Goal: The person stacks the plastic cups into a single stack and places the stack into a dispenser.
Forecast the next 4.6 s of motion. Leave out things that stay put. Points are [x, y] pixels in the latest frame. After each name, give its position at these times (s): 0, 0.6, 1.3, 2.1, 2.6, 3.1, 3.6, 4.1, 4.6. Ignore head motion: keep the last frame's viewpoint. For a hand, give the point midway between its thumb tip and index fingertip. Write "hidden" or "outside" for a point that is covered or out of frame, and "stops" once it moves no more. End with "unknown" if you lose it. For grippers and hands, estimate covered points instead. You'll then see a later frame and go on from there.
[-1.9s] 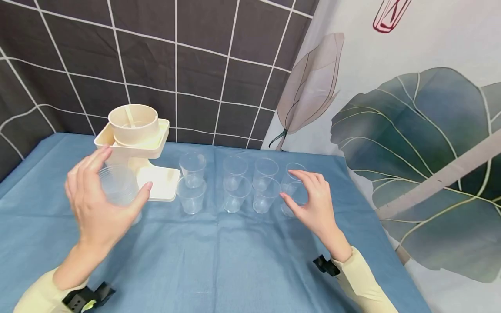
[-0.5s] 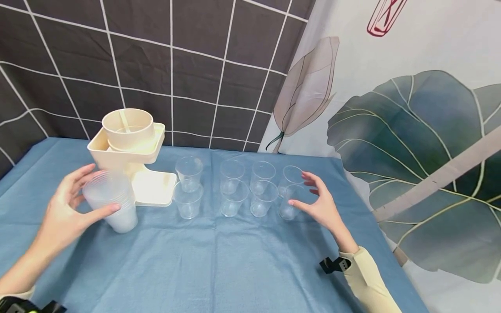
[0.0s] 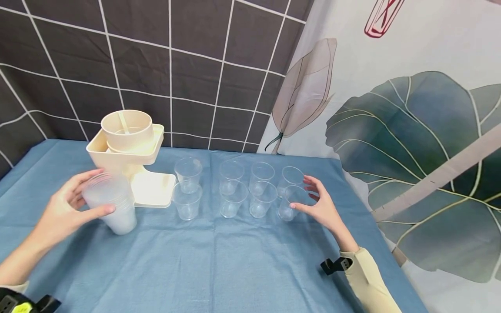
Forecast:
clear plastic cup: [290, 203] [290, 203] [292, 202] [293, 201] [294, 197] [297, 189] [295, 186] [287, 186] [274, 181]
right hand: [302, 191] [303, 194] [301, 199] [300, 196] [302, 191] [303, 182] [300, 178] [292, 176] [279, 173]

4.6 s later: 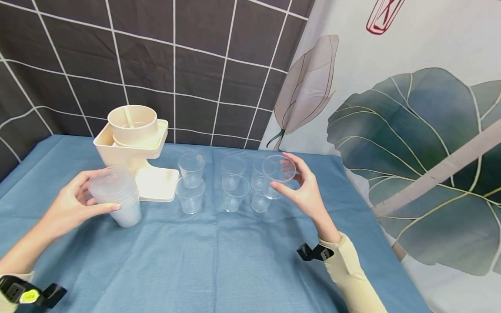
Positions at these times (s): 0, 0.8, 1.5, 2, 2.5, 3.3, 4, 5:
clear plastic cup: [276, 176] [253, 173] [233, 168] [222, 162] [208, 163] [192, 165] [177, 163] [152, 167]
right hand: [281, 168] [258, 168] [238, 163] [227, 158] [213, 158] [196, 160] [180, 158] [156, 160]

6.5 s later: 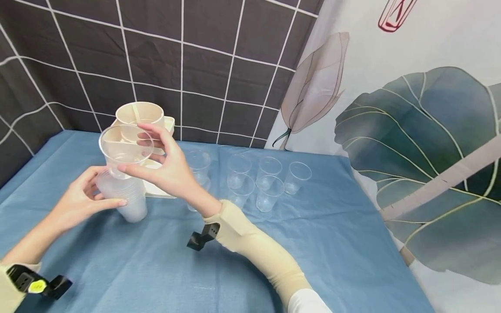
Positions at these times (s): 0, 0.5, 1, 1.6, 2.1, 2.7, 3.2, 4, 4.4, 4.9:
clear plastic cup: [127, 150] [120, 155] [116, 158] [115, 165] [116, 172] [117, 176] [118, 179] stops
right hand: [132, 144] [126, 147] [122, 152] [121, 158] [122, 162] [123, 167] [123, 170] stops

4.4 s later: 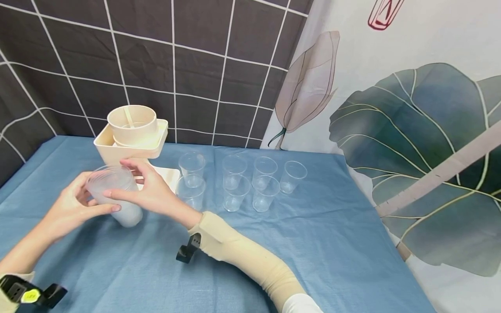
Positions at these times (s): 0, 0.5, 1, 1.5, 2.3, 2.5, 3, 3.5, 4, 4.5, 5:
right hand: [116, 177] [115, 177] [115, 178] [115, 177] [128, 177] [134, 178] [157, 179] [181, 175] [206, 174] [225, 174] [246, 170]

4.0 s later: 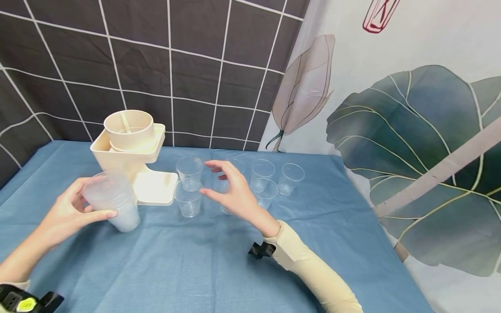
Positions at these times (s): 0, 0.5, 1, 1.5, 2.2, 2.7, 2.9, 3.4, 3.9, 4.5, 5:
right hand: [204, 178] [223, 178] [244, 173] [261, 170] [285, 165] [296, 164] [299, 165] [303, 167] [303, 169] [298, 174] [296, 176]

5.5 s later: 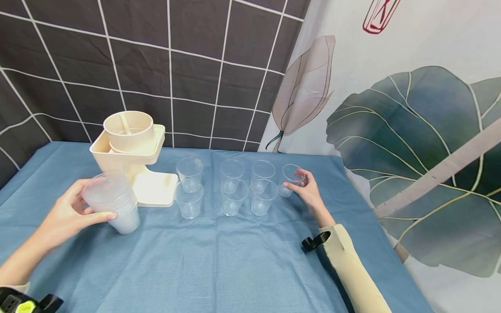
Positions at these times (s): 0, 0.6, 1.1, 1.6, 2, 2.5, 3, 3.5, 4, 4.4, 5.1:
clear plastic cup: [290, 179] [290, 180] [292, 178] [293, 176] [293, 174] [294, 170] [292, 165] [288, 160] [281, 156] [275, 155] [251, 151]
right hand: [296, 177] [296, 176] [298, 174] [299, 171] [299, 168] [299, 163] [295, 159] [291, 154] [285, 151] [277, 149] [252, 145]

